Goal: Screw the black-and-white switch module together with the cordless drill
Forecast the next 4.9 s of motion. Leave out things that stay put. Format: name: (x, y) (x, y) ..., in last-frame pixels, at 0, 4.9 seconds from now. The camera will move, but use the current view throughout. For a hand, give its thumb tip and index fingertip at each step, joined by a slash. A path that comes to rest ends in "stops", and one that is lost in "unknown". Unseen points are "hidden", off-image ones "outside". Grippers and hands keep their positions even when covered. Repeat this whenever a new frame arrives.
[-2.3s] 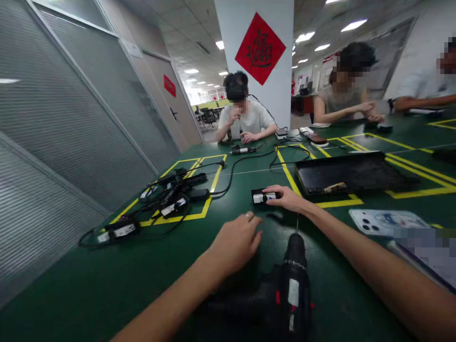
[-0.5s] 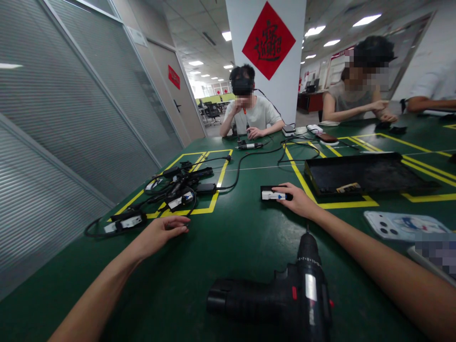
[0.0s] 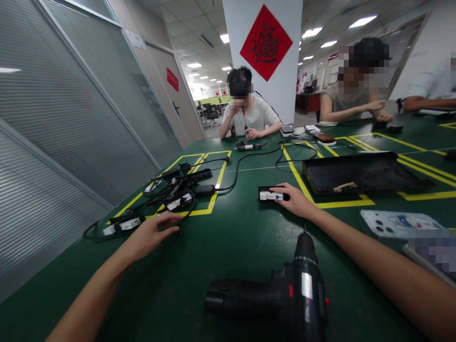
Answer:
right hand: (277, 200)/(271, 190) (245, 223)/(243, 225)

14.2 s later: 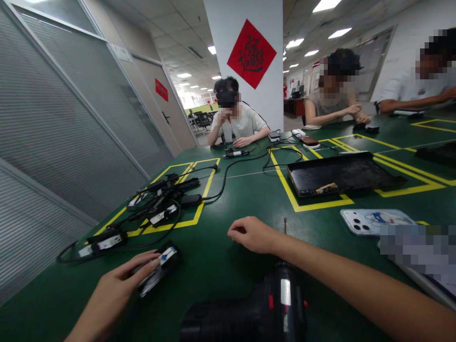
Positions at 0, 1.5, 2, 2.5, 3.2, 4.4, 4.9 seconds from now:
black-and-white switch module: (158, 269) (247, 211) (250, 212) stops
black cordless drill: (267, 305) (267, 305) (267, 305) (267, 305) (267, 305) (263, 301) (161, 258)
left hand: (156, 255)/(159, 252) (254, 215)/(256, 207) (255, 218)/(257, 207) (254, 217)/(256, 208) (252, 213)/(252, 200) (246, 334)/(250, 266) (175, 273)/(192, 239)
right hand: (229, 234)/(228, 237) (251, 209)/(249, 203) (252, 209)/(250, 203) (252, 209)/(250, 203) (251, 202)/(251, 197) (311, 197)/(301, 195) (268, 201)/(265, 194)

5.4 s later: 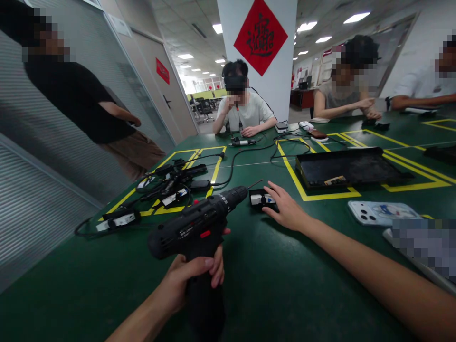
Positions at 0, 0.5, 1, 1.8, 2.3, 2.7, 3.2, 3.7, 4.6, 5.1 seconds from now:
left hand: (214, 258)/(227, 229) (214, 251)/(229, 233) (214, 258)/(228, 232) (218, 261)/(231, 240) (216, 262)/(230, 240) (220, 260)/(232, 242) (218, 260)/(232, 244) (221, 264)/(232, 249) stops
right hand: (266, 210)/(263, 189) (270, 206)/(265, 191) (273, 203)/(266, 190) (273, 202)/(268, 189) unknown

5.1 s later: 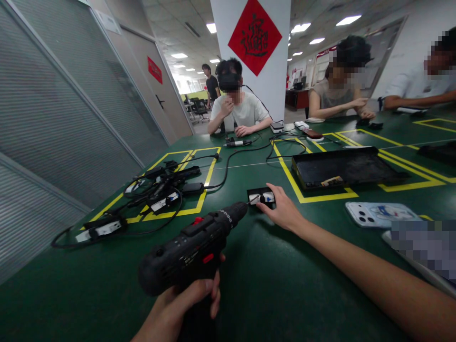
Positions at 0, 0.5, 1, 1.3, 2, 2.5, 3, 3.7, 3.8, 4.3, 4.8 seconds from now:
black cordless drill: (192, 255) (199, 255) (201, 253) (201, 251) (200, 252) (203, 251) (205, 252) stops
left hand: (212, 275)/(222, 258) (217, 276)/(226, 255) (219, 272)/(224, 250) (217, 267)/(227, 255) (222, 267)/(226, 253) (222, 267)/(229, 270) (230, 269)/(229, 294) (231, 265)/(231, 260) (231, 267)/(232, 262) (232, 266)/(234, 256) (228, 266)/(232, 274)

